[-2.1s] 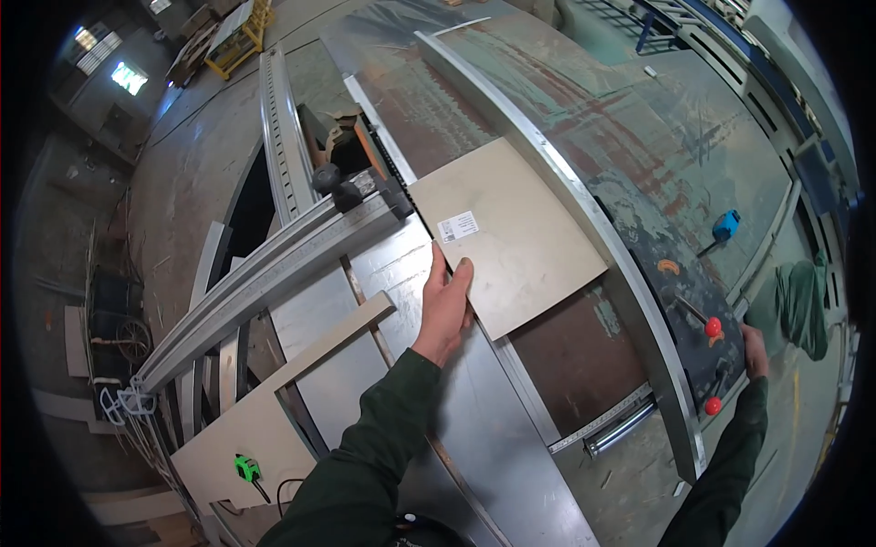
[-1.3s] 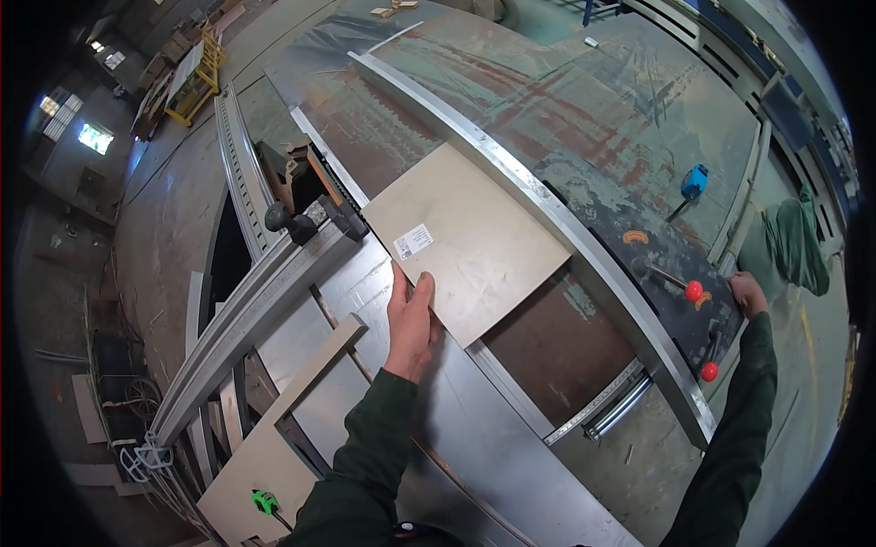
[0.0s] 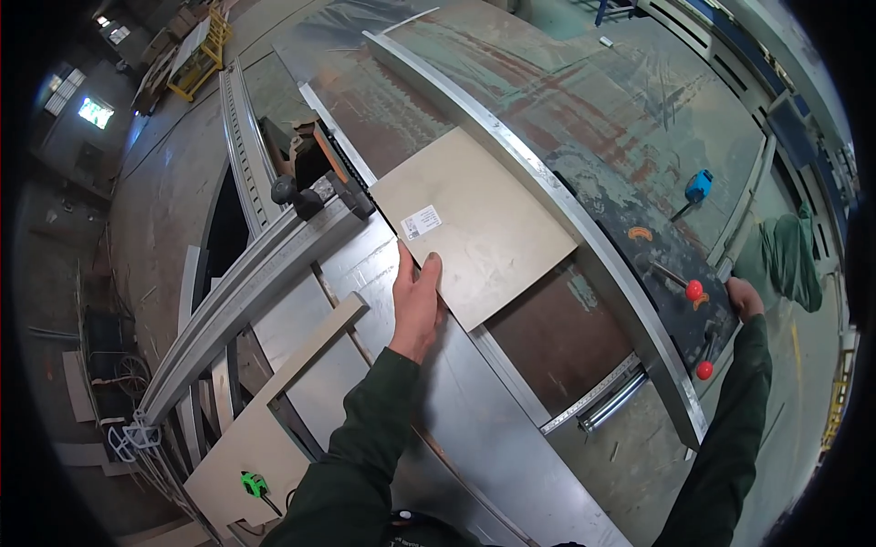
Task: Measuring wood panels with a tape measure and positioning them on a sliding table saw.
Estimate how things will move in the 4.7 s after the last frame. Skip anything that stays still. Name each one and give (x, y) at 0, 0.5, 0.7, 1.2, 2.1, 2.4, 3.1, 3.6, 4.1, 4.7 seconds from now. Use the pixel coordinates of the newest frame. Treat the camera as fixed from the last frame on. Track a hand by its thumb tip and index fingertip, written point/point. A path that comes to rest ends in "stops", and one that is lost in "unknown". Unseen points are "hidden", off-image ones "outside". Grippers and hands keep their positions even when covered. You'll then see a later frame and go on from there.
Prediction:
small beige wood panel with label: (471, 226) (466, 225) (465, 226) (484, 365) hidden hidden outside outside stops
green tape measure: (255, 484) (255, 484) (255, 484) (255, 484) (255, 484) (255, 484) (255, 484) (254, 483) (302, 541) outside
left hand: (435, 256)/(411, 236) (437, 257)/(409, 239) (440, 260)/(411, 242) (497, 357)/(451, 307) (492, 537)/(500, 527) (467, 519)/(471, 512) (402, 544)/(406, 543) (282, 496)/(261, 481) (306, 541)/(303, 521) (307, 543)/(305, 536)
right hand: (726, 290)/(727, 291) (727, 284)/(718, 289) (727, 282)/(720, 290) (587, 434)/(623, 406) outside outside outside outside (308, 543)/(301, 522) outside

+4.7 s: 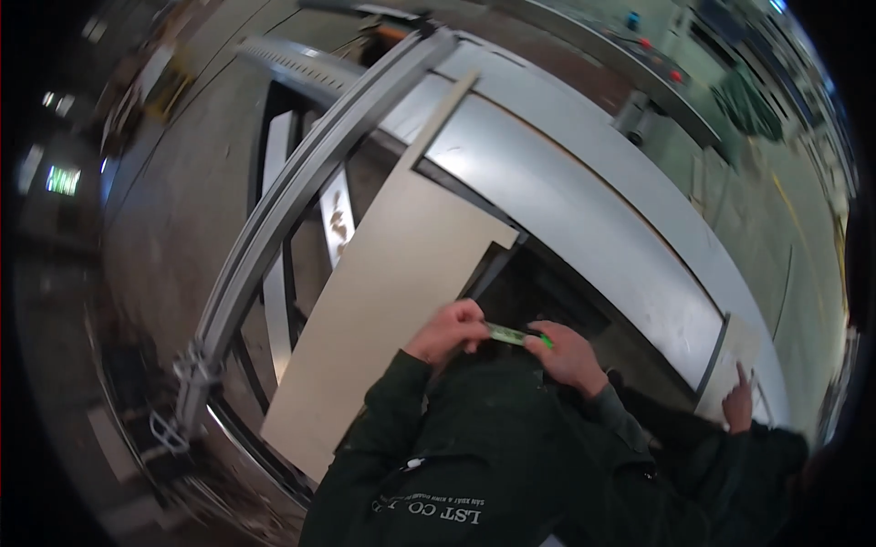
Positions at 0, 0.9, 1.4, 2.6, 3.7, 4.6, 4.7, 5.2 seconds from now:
green tape measure: (543, 341) (550, 344) (538, 340) (550, 344) (401, 428) (423, 451) (424, 451) (404, 396)
left hand: (479, 330)/(473, 324) (367, 228)/(362, 225) (356, 219)/(348, 216) (371, 224)/(365, 222) (390, 418)/(383, 414) (409, 443)/(413, 436) (409, 444)/(413, 436) (366, 435)/(381, 423)
right hand: (529, 347)/(535, 327) (537, 340)/(542, 344) (528, 336)/(532, 342) (548, 338)/(560, 343) (387, 410)/(391, 417) (372, 418)/(391, 419) (372, 418)/(391, 420) (390, 368)/(394, 386)

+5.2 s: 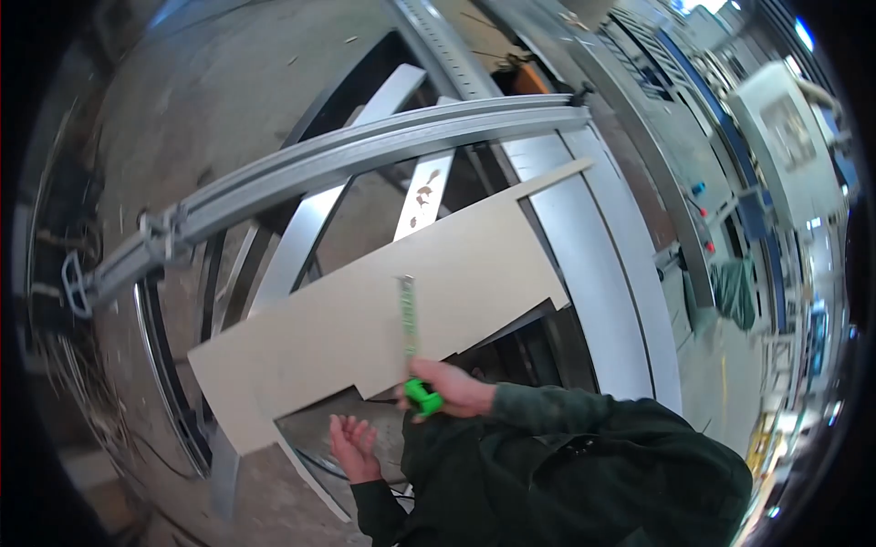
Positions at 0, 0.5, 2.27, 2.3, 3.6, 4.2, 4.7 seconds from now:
long notched beige wood panel: (390, 308) (378, 313) (532, 295) (538, 293) (593, 306) (616, 323) (612, 337)
aluminium sliding saw table with crosscut fence: (623, 280) (623, 280) (623, 280) (623, 280) (623, 280) (659, 434) (655, 441)
left hand: (330, 419)/(346, 412) (327, 369)/(344, 368) (597, 301)/(615, 260) (617, 290)/(636, 255) (688, 277)/(705, 281) (698, 323)/(716, 324) (694, 343)/(711, 343)
right hand: (414, 363)/(403, 382) (613, 336)/(623, 334) (727, 406)/(730, 389) (725, 409)/(729, 392) (698, 480)/(703, 468) (728, 490)/(737, 470) (734, 491)/(741, 473)

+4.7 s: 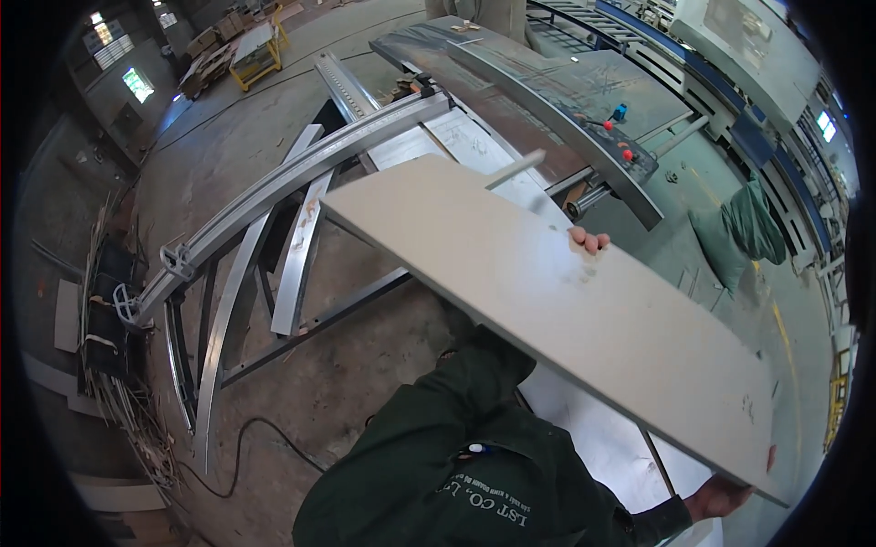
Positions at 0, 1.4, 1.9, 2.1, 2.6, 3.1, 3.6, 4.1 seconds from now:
long notched beige wood panel: (561, 301) (586, 273) (601, 342) (607, 353) (591, 341) (586, 342) (643, 354) (668, 365)
aluminium sliding saw table with crosscut fence: (575, 403) (562, 367) (543, 429) stops
left hand: (548, 247)/(575, 239) (569, 219)/(597, 215) (519, 343)/(522, 354) (540, 390)/(550, 364) (515, 380)/(532, 342) (419, 301)/(418, 262) (544, 388)/(575, 357) (646, 453)/(685, 446)
right hand: (757, 477)/(771, 444) (748, 462)/(751, 443) (744, 460)/(759, 432) (734, 466)/(749, 443) (732, 464)/(746, 440) (739, 458)/(749, 445) (731, 456)/(744, 439) (712, 488)/(725, 456)

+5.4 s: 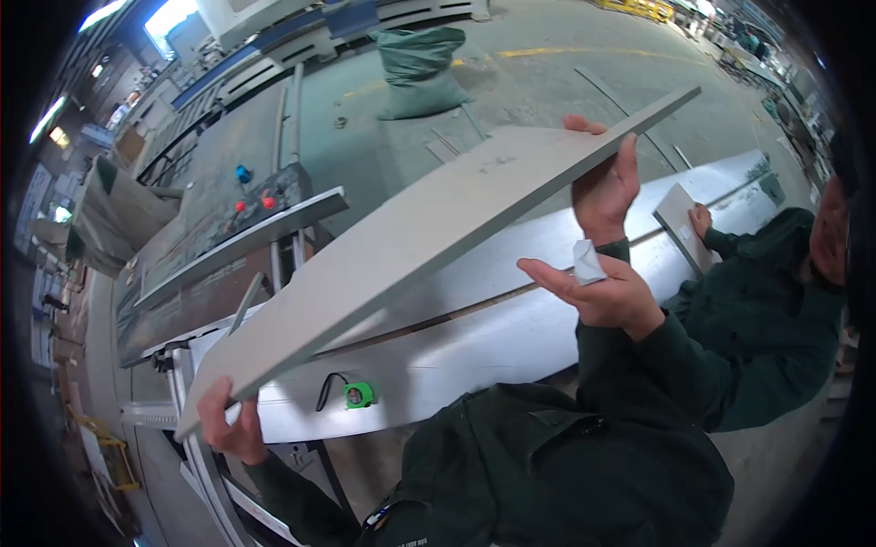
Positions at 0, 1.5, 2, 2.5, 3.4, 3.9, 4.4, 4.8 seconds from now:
long notched beige wood panel: (397, 246) (344, 357) (338, 353) (348, 351) (292, 374) stops
green tape measure: (359, 395) hidden hidden (438, 440) (392, 351) stops
aluminium sliding saw table with crosscut fence: (452, 321) (452, 321) (452, 321) (452, 321) (338, 417) (330, 415) (330, 408) (330, 408)
left hand: (246, 386)/(225, 381) (303, 416)/(298, 418) (388, 365)/(355, 364) (438, 429)/(415, 432) (340, 490)/(354, 498) (345, 487)/(356, 497) (348, 489)/(349, 495) (401, 427)/(400, 422)
right hand: (605, 167)/(581, 152) (531, 239)/(513, 252) (486, 227)/(469, 245) (488, 260)/(496, 266) (466, 334)/(448, 311) (426, 327)/(415, 303) (429, 314)/(419, 292) (433, 313)/(417, 296)

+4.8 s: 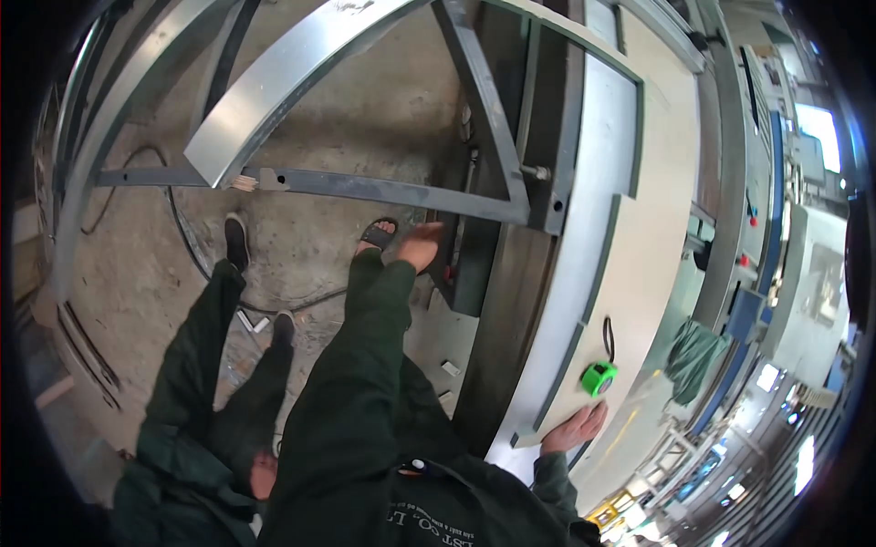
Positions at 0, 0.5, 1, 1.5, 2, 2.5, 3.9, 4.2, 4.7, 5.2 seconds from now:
long notched beige wood panel: (650, 232) (650, 232) (650, 232) (650, 232) (645, 279) (635, 283) (603, 260) (561, 264) (558, 272) (588, 338)
green tape measure: (598, 377) (598, 377) (598, 377) (598, 377) (598, 377) (598, 377) (598, 377) (579, 407) (507, 494) (498, 504)
left hand: (435, 236)/(438, 230) (466, 220)/(463, 212) (447, 259)/(455, 248) (430, 240)/(428, 237) (594, 275)/(602, 234) (606, 256)/(616, 225) (603, 255)/(613, 229) (577, 249)/(589, 224) (564, 282)/(576, 257) (554, 305)/(552, 282)
right hand: (581, 410)/(601, 401) (587, 415)/(604, 405) (589, 414)/(605, 406) (568, 418)/(588, 413) (589, 416)/(597, 418) (590, 411)/(587, 412) (581, 413)/(603, 411) (549, 404)/(574, 395) (489, 485)/(503, 483) (537, 448)/(543, 449)

